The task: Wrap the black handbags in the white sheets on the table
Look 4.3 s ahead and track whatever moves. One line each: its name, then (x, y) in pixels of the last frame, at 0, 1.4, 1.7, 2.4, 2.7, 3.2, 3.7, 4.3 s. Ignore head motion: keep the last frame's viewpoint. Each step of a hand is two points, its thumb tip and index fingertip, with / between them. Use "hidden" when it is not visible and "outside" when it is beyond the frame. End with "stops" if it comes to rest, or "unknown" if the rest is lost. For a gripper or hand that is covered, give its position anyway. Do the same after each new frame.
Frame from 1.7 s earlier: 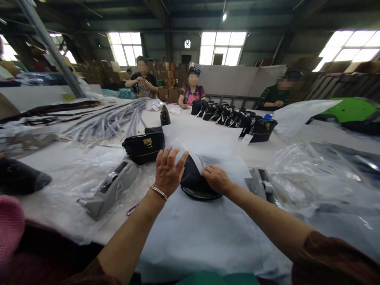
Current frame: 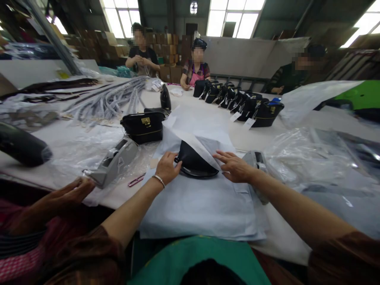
black handbag: (196, 162) hidden (197, 160) (196, 160) (195, 163) (191, 166) (193, 171) (193, 171)
white wrapping sheet: (199, 149) hidden (205, 145) (202, 148) (201, 148) (198, 154) (199, 156) (195, 166)

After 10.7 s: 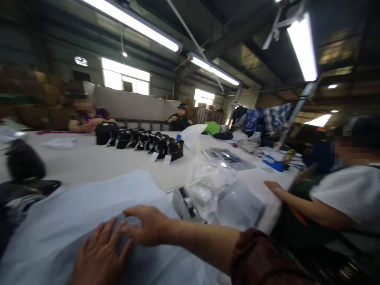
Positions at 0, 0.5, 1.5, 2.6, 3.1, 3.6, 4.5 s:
white wrapping sheet: (101, 241) (130, 271) stops
coiled wrapped strap with metal clasp: hidden hidden (83, 169) (83, 212) stops
left hand: (129, 243)/(126, 226) (134, 244)/(126, 224) (131, 244)/(124, 224) (139, 241)/(130, 221) (136, 279)/(135, 247) stops
right hand: (120, 236)/(116, 209) (22, 190)/(22, 182) (84, 173)/(86, 171) (147, 243)/(147, 220) (142, 277)/(138, 238) outside (226, 271)/(227, 279)

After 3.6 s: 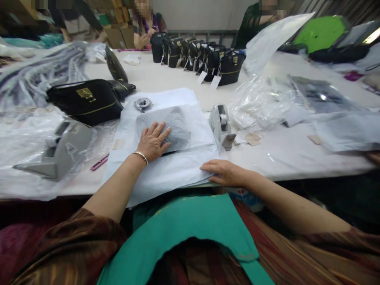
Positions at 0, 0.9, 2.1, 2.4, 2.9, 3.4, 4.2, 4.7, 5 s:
right hand: (210, 177)/(199, 170) (232, 165)/(230, 169) (230, 157)/(230, 159) (202, 171)/(200, 169) (184, 184)/(186, 184) (175, 188)/(179, 191) (183, 181)/(184, 182) (182, 177)/(183, 175) (186, 179)/(185, 179)

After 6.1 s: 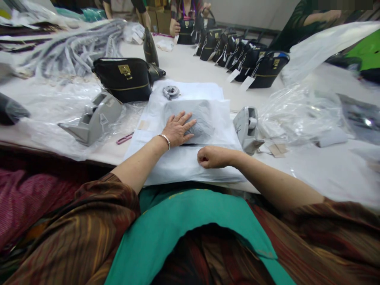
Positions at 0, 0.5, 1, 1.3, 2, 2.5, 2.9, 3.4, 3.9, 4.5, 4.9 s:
white wrapping sheet: (189, 139) (189, 139) (189, 139) (189, 139) (189, 139) (189, 139) (189, 139) (189, 140) (190, 140) (187, 134) (183, 129)
right hand: (205, 164)/(203, 167) (206, 162)/(204, 165) (206, 167)/(201, 162) (212, 181)/(206, 171) (211, 181)/(210, 178) (210, 177)/(209, 175) (207, 175)/(206, 175) (209, 161)/(207, 162) (198, 152)/(198, 148) (201, 129)/(196, 131) (195, 116)/(189, 117)

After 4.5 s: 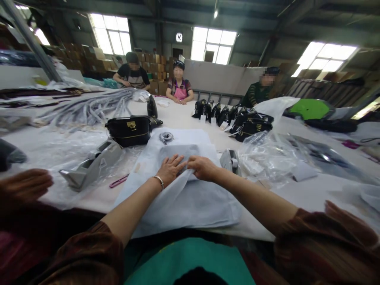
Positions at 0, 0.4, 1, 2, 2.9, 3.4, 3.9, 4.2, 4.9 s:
white wrapping sheet: (181, 176) (177, 170) (173, 169) (173, 164) (186, 162) (186, 165) (187, 164) (186, 164) (175, 166)
left hand: (182, 173)/(188, 163) (178, 167)/(185, 160) (154, 178)/(159, 159) (146, 152)/(143, 143) (181, 172)/(185, 161) stops
right hand: (193, 171)/(188, 173) (188, 159)/(182, 160) (185, 157)/(188, 158) (190, 157)/(190, 158) (210, 148)/(208, 150) (210, 149)/(211, 150) unknown

